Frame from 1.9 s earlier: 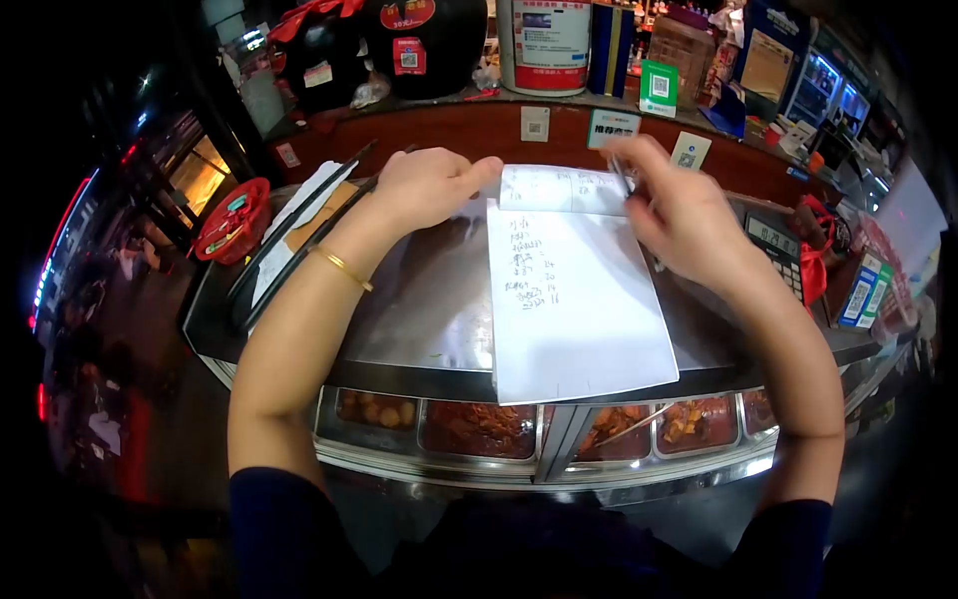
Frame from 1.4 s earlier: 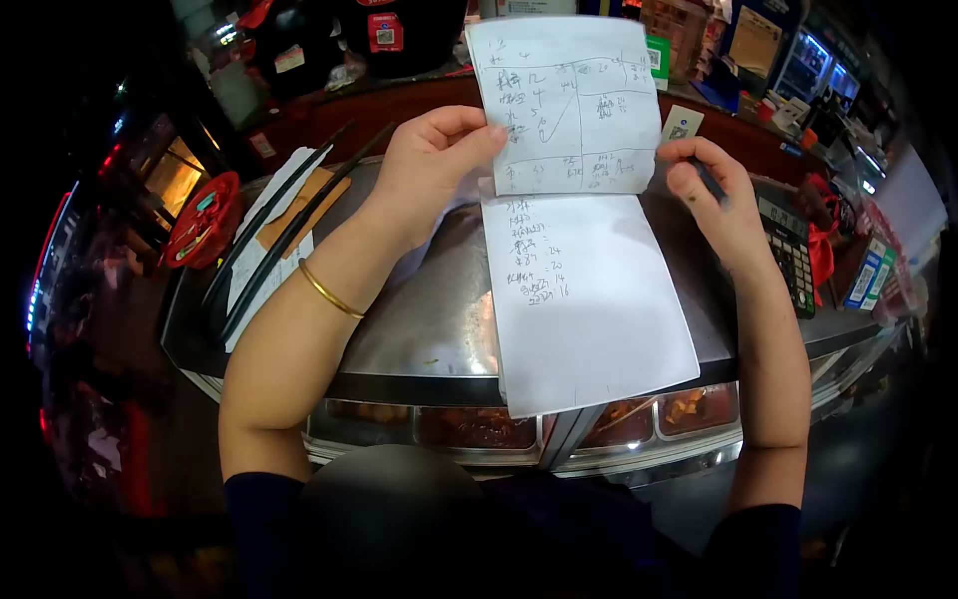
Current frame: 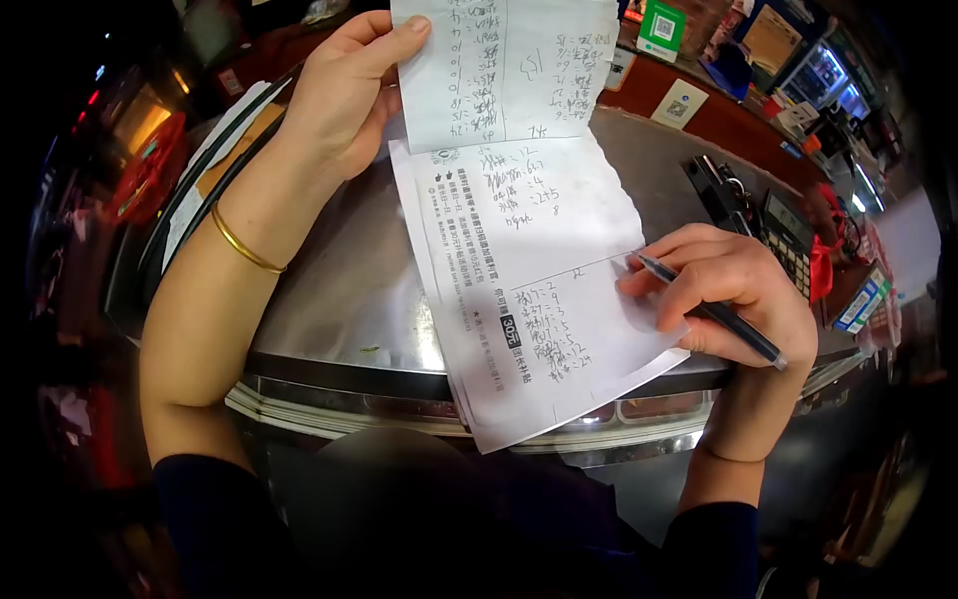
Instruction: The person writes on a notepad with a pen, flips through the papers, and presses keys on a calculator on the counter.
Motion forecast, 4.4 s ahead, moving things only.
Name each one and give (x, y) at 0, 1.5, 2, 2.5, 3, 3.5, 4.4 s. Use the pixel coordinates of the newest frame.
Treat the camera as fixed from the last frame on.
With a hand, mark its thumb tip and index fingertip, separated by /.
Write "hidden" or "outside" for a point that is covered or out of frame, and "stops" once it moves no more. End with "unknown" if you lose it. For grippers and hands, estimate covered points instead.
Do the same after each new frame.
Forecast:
black pen: (713, 310) (731, 301) (745, 146) (652, 162) (652, 163) (656, 163) (594, 182)
left hand: (413, 25)/(423, 27) (423, 21)/(430, 24) (426, 14)/(438, 20) (428, 19)/(435, 23) (421, 20)/(431, 25) (470, 135)/(475, 78) (455, 205)/(492, 134)
right hand: (667, 364)/(674, 326) (684, 363)/(677, 312) (693, 121)/(668, 118) (590, 170)/(590, 153) (590, 168)/(591, 163) (587, 168)/(592, 163) (520, 211)/(526, 210)

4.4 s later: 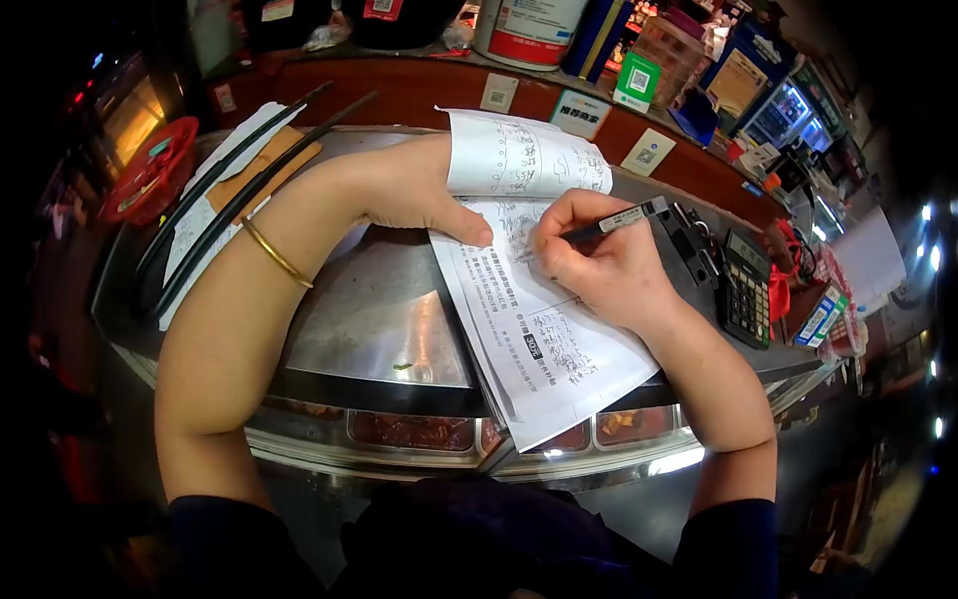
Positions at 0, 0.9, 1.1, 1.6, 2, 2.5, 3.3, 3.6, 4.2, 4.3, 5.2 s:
clipboard notepad with handwritten white pages: (539, 299) (527, 286) (524, 288) (524, 287) (525, 284) (521, 284) (552, 228) (553, 215) (550, 222) (551, 223) (500, 287)
black pen: (599, 228) (635, 246) (634, 246) (635, 244) (643, 241) (640, 240) (649, 233) (649, 221) (647, 232) (649, 233) (638, 248)
left hand: (481, 242)/(508, 183) (482, 116)/(482, 62) (473, 97)/(478, 49) (484, 100)/(488, 56) (480, 94)/(484, 53) (467, 87)/(471, 48) (494, 172)/(518, 122) (485, 172)/(493, 137) (469, 167)/(483, 143) (471, 158)/(486, 140) (460, 132)/(474, 117)
right hand: (538, 250)/(543, 249) (603, 250)/(611, 222) (603, 251)/(610, 221) (603, 251)/(611, 223) (597, 251)/(611, 230) (593, 255)/(609, 231) (610, 238)/(621, 211) (618, 224)/(622, 200) (617, 240)/(612, 222) (615, 238)/(610, 222) (594, 258)/(591, 247)

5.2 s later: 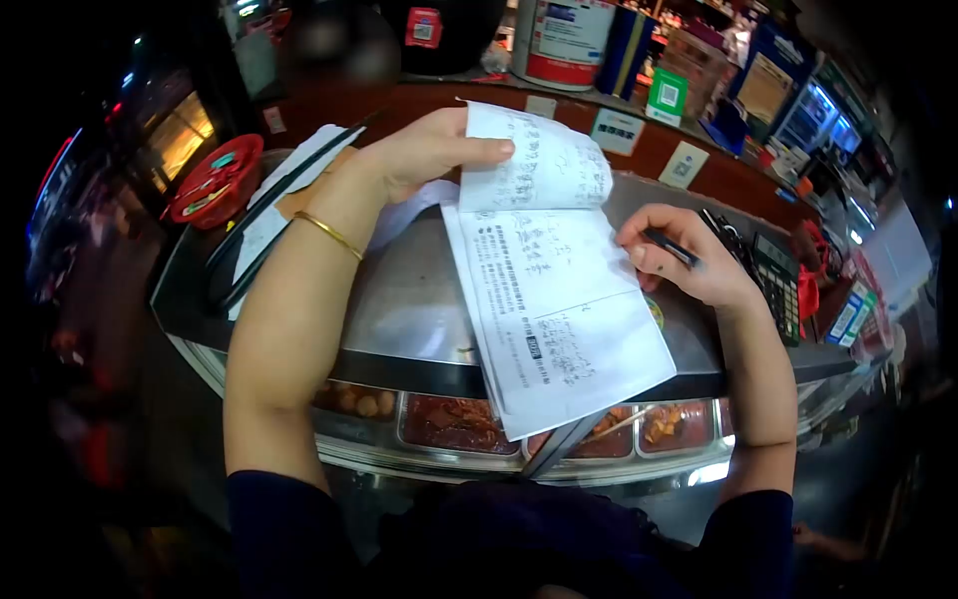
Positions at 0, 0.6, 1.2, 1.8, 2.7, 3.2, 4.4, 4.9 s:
clipboard notepad with handwritten white pages: (551, 292) (568, 250) (490, 297) stops
black pen: (668, 247) (696, 228) (380, 507) (228, 582) (122, 528) (116, 467) (208, 595) outside
left hand: (517, 153)/(526, 140) (442, 84)/(431, 81) (436, 510)/(423, 468) outside outside/(250, 598) (189, 555)/(192, 554) (196, 498)/(200, 497) (273, 493)/(284, 497)
right hand: (631, 256)/(629, 249) (662, 209)/(662, 196) (746, 217)/(757, 183) (217, 571)/(210, 568) (124, 535)/(123, 536) (116, 468)/(113, 465) (199, 582)/(204, 579) outside

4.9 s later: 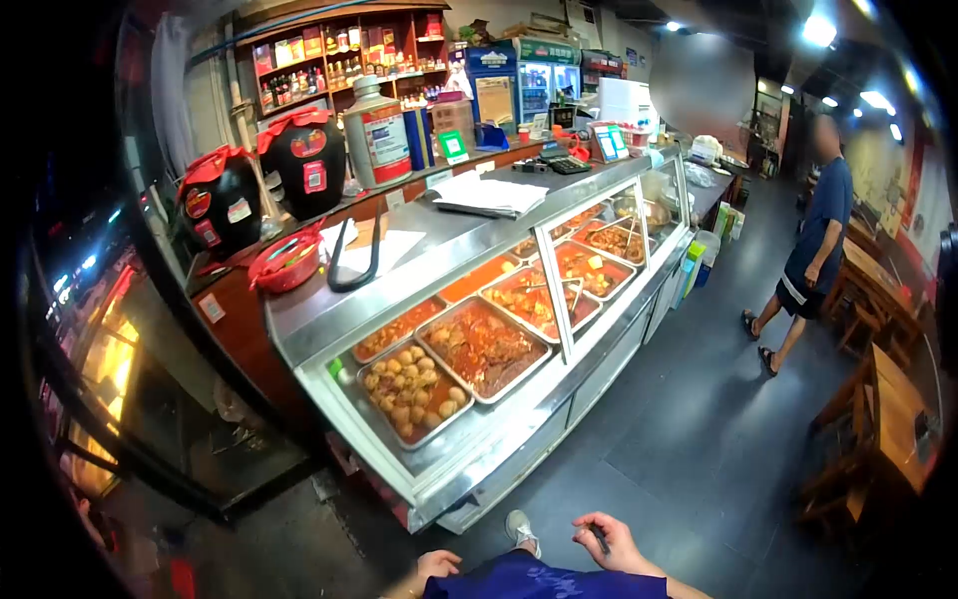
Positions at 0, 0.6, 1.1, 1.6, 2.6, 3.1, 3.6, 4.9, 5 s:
black pen: (599, 536) (603, 255) (506, 136) (499, 156) (524, 162) (538, 165) (537, 170) stops
left hand: (446, 565)/(457, 560) (514, 335)/(524, 323) (491, 194)/(489, 201) (423, 162)/(412, 181) (441, 156)/(430, 159) (452, 195)/(444, 194) (450, 194)/(444, 197) (453, 198)/(436, 190) (452, 198)/(435, 189)
right hand: (577, 532)/(576, 525) (593, 257)/(589, 242) (491, 135)/(482, 139) (490, 159)/(482, 158) (509, 151)/(496, 152) (523, 167)/(515, 181) (533, 176)/(514, 182) (522, 172)/(519, 185) (522, 178)/(518, 189)

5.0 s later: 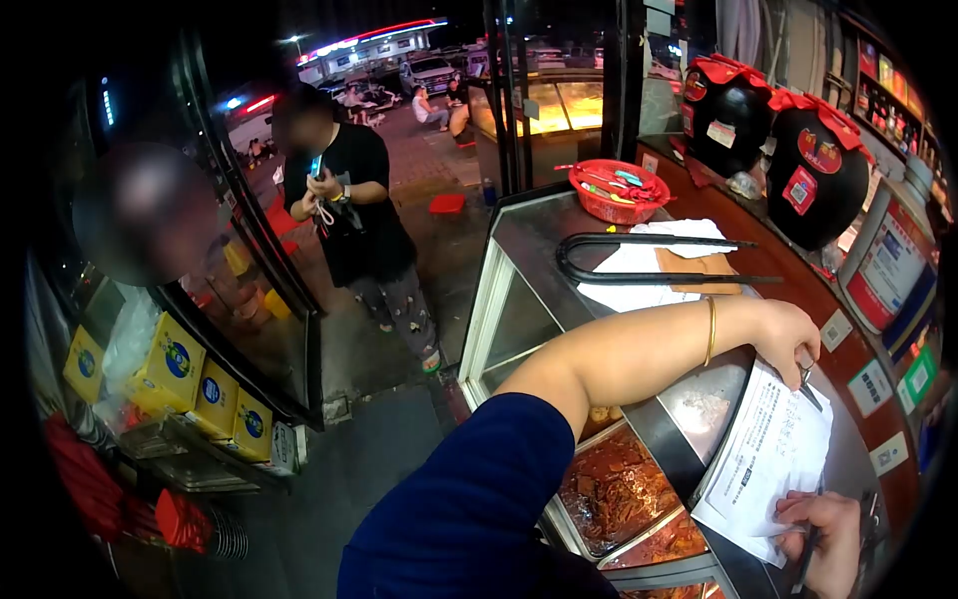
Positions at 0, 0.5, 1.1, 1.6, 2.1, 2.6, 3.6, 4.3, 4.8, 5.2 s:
clipboard notepad with handwritten white pages: (768, 460) (764, 463) (766, 463) (763, 489) (753, 494) stops
black pen: (808, 547) (820, 532) (817, 529) (881, 463) (851, 443) (848, 446) (848, 455) (844, 461) (846, 463) (855, 467)
left hand: (787, 389)/(807, 356) (778, 393)/(819, 346) (776, 394)/(821, 353) (780, 412)/(829, 376) (780, 417)/(827, 378) (778, 418)/(828, 380) (778, 414)/(826, 382) (782, 424)/(809, 402) (776, 432)/(810, 401) (794, 422)/(819, 397)
right hand: (804, 521)/(786, 515) (792, 530)/(802, 512) (786, 539)/(797, 522) (877, 443)/(858, 430) (823, 428)/(826, 435) (819, 432)/(822, 438) (818, 440)/(821, 448) (814, 449)/(817, 452) (816, 449)/(819, 456) (829, 449)/(832, 459)

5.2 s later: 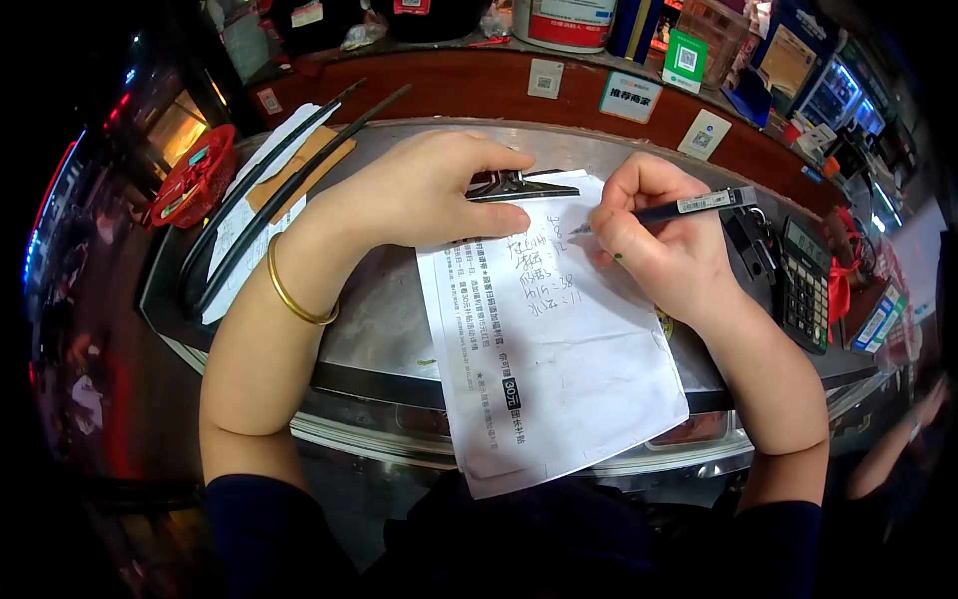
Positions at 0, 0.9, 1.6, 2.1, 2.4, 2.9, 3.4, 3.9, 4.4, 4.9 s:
clipboard notepad with handwritten white pages: (546, 332) (542, 301) (540, 306) (541, 303) (541, 302) (547, 300) (560, 292) (561, 291) (551, 275) (531, 270)
black pen: (666, 211) (627, 194) (630, 190) (662, 208) (670, 220) (675, 233) (658, 276) (633, 283) (644, 250) (628, 279)
left hand: (514, 223)/(531, 165) (490, 245)/(504, 155) (491, 249)/(507, 154) (477, 261)/(510, 154) (477, 270)/(511, 155) (491, 276)/(510, 168) (514, 267)/(520, 173) (501, 215)/(511, 168) (489, 213)/(503, 144) (474, 216)/(483, 138)
right hand: (595, 218)/(613, 227) (565, 209)/(575, 210) (566, 213)/(575, 214) (589, 225)/(598, 229) (603, 246)/(611, 246) (624, 241)/(638, 209) (629, 264)/(603, 230) (594, 237)/(586, 213) (637, 274)/(600, 211) (607, 323)/(572, 240)

